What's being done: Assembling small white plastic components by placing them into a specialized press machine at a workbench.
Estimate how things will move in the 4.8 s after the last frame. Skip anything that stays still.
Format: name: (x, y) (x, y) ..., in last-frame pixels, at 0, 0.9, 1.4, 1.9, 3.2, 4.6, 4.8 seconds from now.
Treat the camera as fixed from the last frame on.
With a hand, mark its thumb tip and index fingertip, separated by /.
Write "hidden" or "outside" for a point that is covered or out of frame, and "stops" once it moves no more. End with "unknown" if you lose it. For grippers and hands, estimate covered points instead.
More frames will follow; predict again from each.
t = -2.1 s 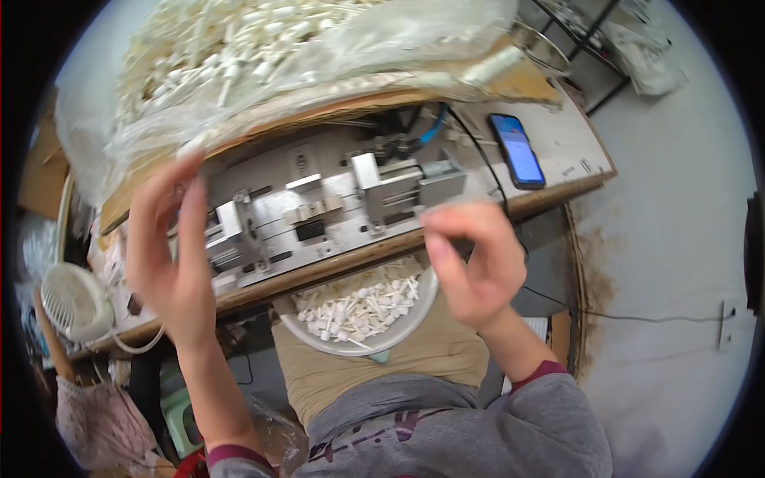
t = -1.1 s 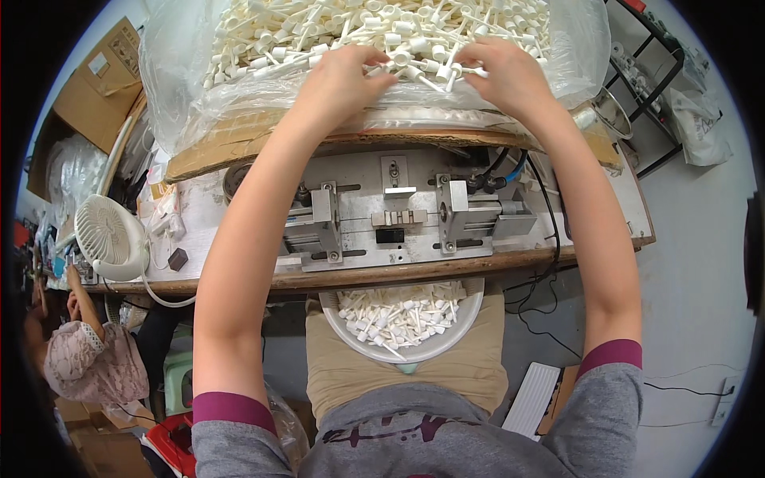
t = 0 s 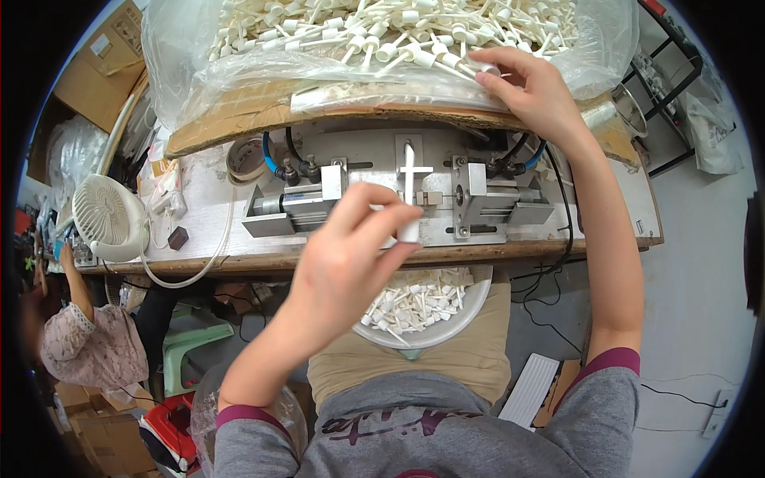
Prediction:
white plastic stem with cap: (480, 69) (464, 159) (429, 261) (366, 348) (381, 326) (383, 317) (410, 323)
left hand: (408, 244)/(412, 215) (400, 250)/(407, 230) (395, 249)/(400, 228) (350, 324)/(368, 282) (352, 297)/(386, 273) (366, 295)/(387, 278) (354, 260)/(373, 239)
right hand: (473, 75)/(470, 55) (461, 195)/(468, 163) (424, 299)/(431, 276) (365, 388)/(373, 380) (372, 363)/(384, 353) (376, 357)/(384, 346) (404, 353)/(412, 342)

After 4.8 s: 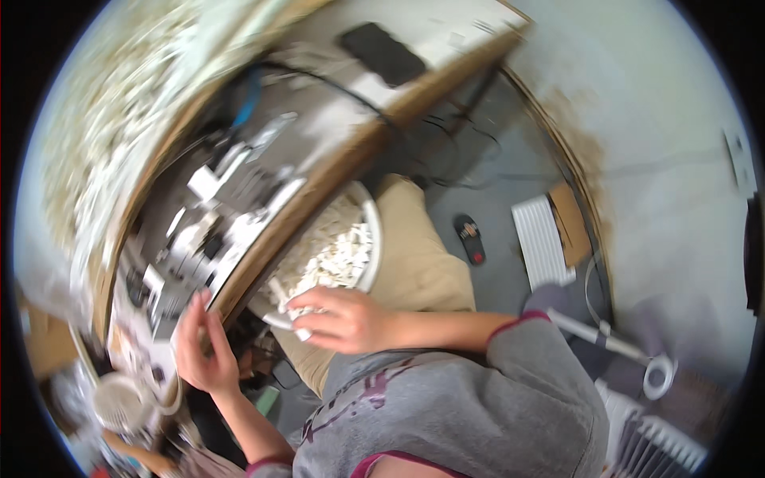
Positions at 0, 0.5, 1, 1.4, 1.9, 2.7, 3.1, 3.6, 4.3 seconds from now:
white plastic stem with cap: (290, 313) (209, 241) (205, 232) (204, 230) hidden hidden hidden hidden hidden
white plastic stem with cap: hidden hidden hidden (83, 230) (193, 252) (215, 279) hidden hidden hidden
white plastic stem with cap: hidden hidden hidden hidden hidden (199, 256) (199, 234) (182, 263) hidden
white plastic stem with cap: hidden hidden hidden hidden hidden hidden hidden (171, 264) (202, 232)
left hand: (205, 311)/(193, 293) (114, 156)/(110, 138) (113, 160)/(110, 156) (93, 217)/(88, 203) (235, 275)/(217, 262) (117, 166)/(106, 163) (123, 148)/(114, 148) (196, 277)/(173, 256) (237, 263)/(223, 251)
right hand: (310, 338)/(302, 327) (238, 264)/(217, 251) (238, 260)/(226, 254) (242, 256)/(231, 254) (145, 126)/(161, 96) (233, 266)/(211, 250) (247, 259)/(229, 251) (176, 155)/(170, 138) (179, 129)/(162, 111)

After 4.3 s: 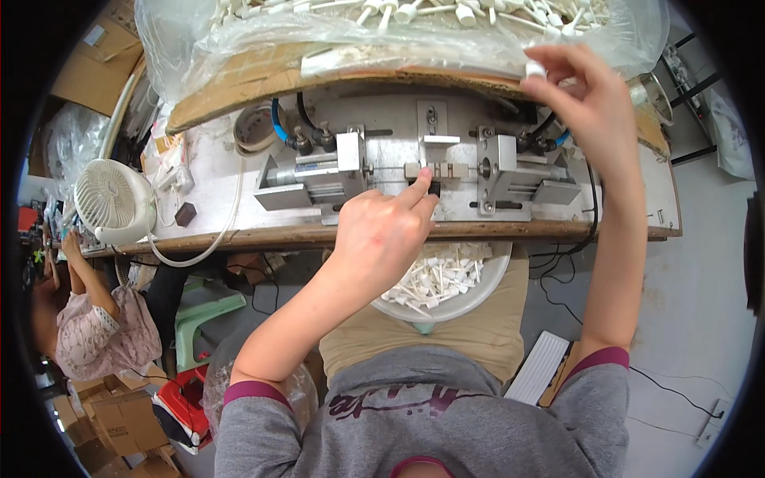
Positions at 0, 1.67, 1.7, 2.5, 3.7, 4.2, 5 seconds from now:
white plastic stem with cap: hidden (440, 20) (444, 16) (422, 160) hidden hidden hidden
white plastic stem with cap: hidden hidden hidden hidden (473, 99) (421, 162) hidden
left hand: (427, 222)/(429, 201) (424, 224)/(428, 201) (425, 224)/(428, 201) (472, 32)/(466, 18) (432, 226)/(429, 194) (397, 8)/outside (427, 233)/(430, 208)
right hand: (525, 85)/(523, 53) (430, 28)/(457, 19) (439, 24)/(461, 15) (427, 220)/(432, 205) (471, 141)/(472, 110) (430, 224)/(431, 206) (441, 15)/(459, 5)

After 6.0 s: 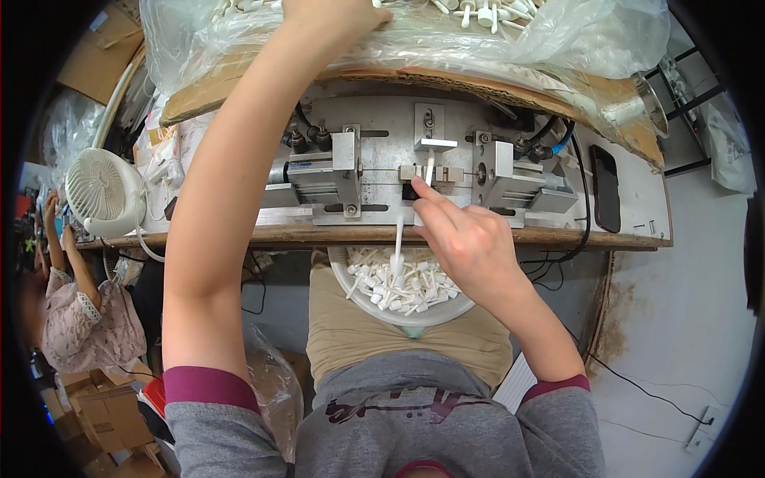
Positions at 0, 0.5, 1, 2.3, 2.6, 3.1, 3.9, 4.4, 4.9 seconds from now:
white plastic stem with cap: (428, 177) (420, 170) (416, 204) hidden hidden hidden hidden hidden hidden
white plastic stem with cap: hidden (461, 48) (400, 196) hidden hidden hidden hidden hidden hidden
white plastic stem with cap: hidden hidden hidden (601, 184) (630, 214) hidden hidden hidden hidden
white plastic stem with cap: hidden hidden hidden hidden hidden (470, 18) (419, 175) (421, 168) (402, 241)
white plastic stem with cap: hidden hidden hidden hidden hidden hidden (468, 34) (470, 114) (419, 168)
left hand: (369, 9)/outside (468, 65)/(458, 28) (389, 231)/(401, 196) (480, 271)/(504, 203) (444, 70)/(454, 44) (456, 19)/outside (408, 231)/(419, 209) (410, 226)/(418, 204) (360, 9)/outside
right hand: (431, 233)/(427, 213) (429, 229)/(428, 212) (495, 52)/(496, 26) (622, 187)/(618, 183) (632, 203)/(635, 207) (643, 158)/(653, 151) (469, 51)/(468, 40) (464, 156)/(468, 121) (432, 232)/(431, 220)

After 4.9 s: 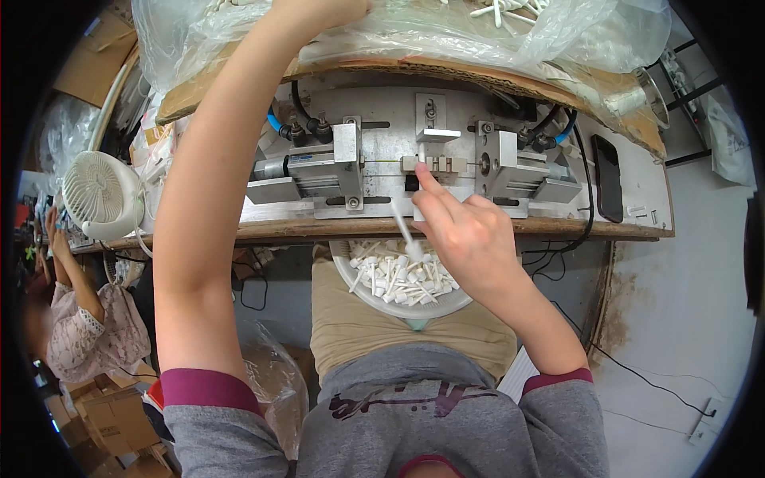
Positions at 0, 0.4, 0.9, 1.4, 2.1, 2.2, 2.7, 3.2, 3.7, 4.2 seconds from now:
white plastic stem with cap: hidden hidden outside (424, 172) (422, 182) (422, 182) hidden hidden hidden hidden
white plastic stem with cap: hidden hidden hidden (453, 14) (469, 153) (444, 186) (420, 155) hidden hidden hidden
white plastic stem with cap: hidden hidden hidden hidden hidden hidden outside (421, 180) (419, 156) (424, 183)
white plastic stem with cap: hidden hidden hidden hidden hidden hidden hidden outside (345, 6) (475, 23)
left hand: (358, 1)/outside outside (392, 19)/outside (422, 227)/(428, 204) (428, 62)/(425, 42) (420, 9)/outside outside (413, 230)/(423, 195) (414, 220)/(419, 197) (423, 202)/(425, 167)
right hand: (436, 224)/(435, 212) (419, 212)/(424, 181) outside (446, 28)/(442, 9) (461, 200)/(460, 167) (439, 227)/(441, 199) (432, 222)/(431, 205) outside (375, 13)/(372, 4) outside

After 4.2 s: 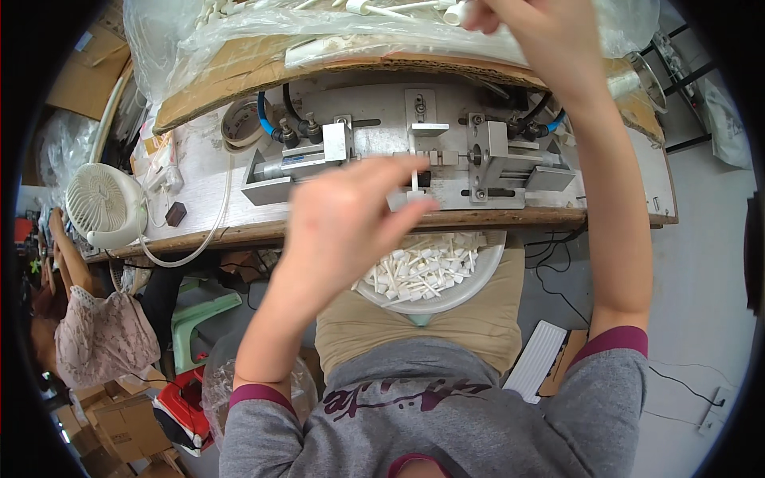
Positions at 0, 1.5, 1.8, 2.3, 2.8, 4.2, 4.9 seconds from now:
white plastic stem with cap: (455, 14) (459, 251) (452, 255) (440, 262) (416, 174) (403, 213) hidden
left hand: (415, 196)/(415, 161) (445, 287)/(462, 262) (434, 300)/(445, 274) (424, 299)/(431, 271) (419, 233)/(419, 204) (448, 15)/(447, 3) (415, 83)/(430, 45)
right hand: outside (492, 207)/(482, 205) (483, 190)/(464, 206) (445, 218)/(433, 220) outside (436, 222)/(438, 200) (451, 120)/(460, 105)

